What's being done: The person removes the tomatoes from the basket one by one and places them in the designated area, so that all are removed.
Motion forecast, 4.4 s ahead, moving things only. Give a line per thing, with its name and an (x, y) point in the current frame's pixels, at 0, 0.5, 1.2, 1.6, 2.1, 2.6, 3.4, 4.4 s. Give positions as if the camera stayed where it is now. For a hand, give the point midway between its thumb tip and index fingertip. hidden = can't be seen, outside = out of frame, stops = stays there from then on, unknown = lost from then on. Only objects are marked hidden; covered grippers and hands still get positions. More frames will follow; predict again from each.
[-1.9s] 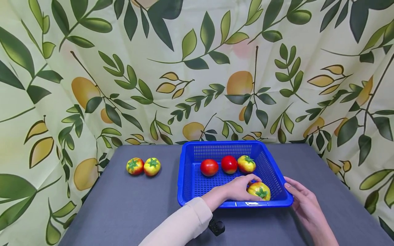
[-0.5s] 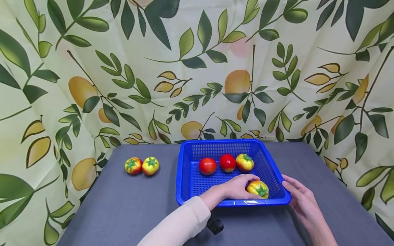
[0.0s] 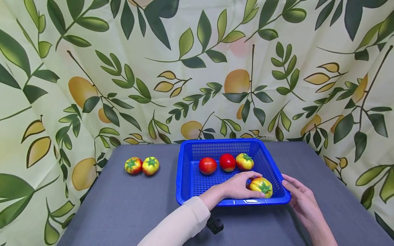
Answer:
yellow and red tomato with green stem: (261, 188) (262, 187) (263, 183) (260, 179) (244, 175) (213, 171) (158, 170) (115, 170)
left hand: (267, 188) (267, 186) (268, 181) (266, 178) (249, 173) (215, 170) (157, 171) (110, 171)

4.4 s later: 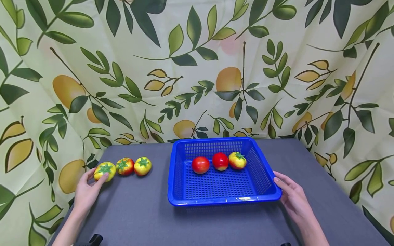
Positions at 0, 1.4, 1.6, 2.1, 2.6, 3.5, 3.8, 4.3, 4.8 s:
left hand: (99, 173) (103, 166) (103, 166) (104, 166) (104, 167) (105, 167) (104, 167) (107, 157) (148, 150)

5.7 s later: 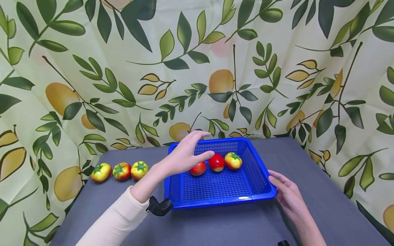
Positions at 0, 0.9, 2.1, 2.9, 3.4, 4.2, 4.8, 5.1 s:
left hand: (213, 145) (231, 150) (239, 158) (242, 165) stops

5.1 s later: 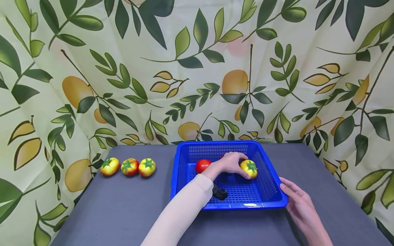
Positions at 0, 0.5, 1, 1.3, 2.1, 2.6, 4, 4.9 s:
yellow and red tomato with green stem: (248, 169) (248, 169) (247, 162) (238, 160) (208, 156) (174, 162) (138, 185) (140, 188)
left hand: (252, 170) (252, 169) (250, 162) (242, 160) (210, 156) (175, 163) (136, 184) (138, 187)

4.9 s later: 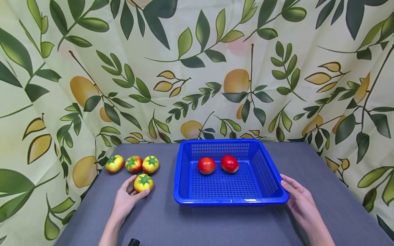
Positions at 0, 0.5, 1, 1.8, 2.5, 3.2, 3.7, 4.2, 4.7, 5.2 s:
left hand: (142, 184) (140, 184) (140, 184) (139, 183) (136, 183) (135, 181) (136, 181) (137, 180) (136, 179) (134, 175)

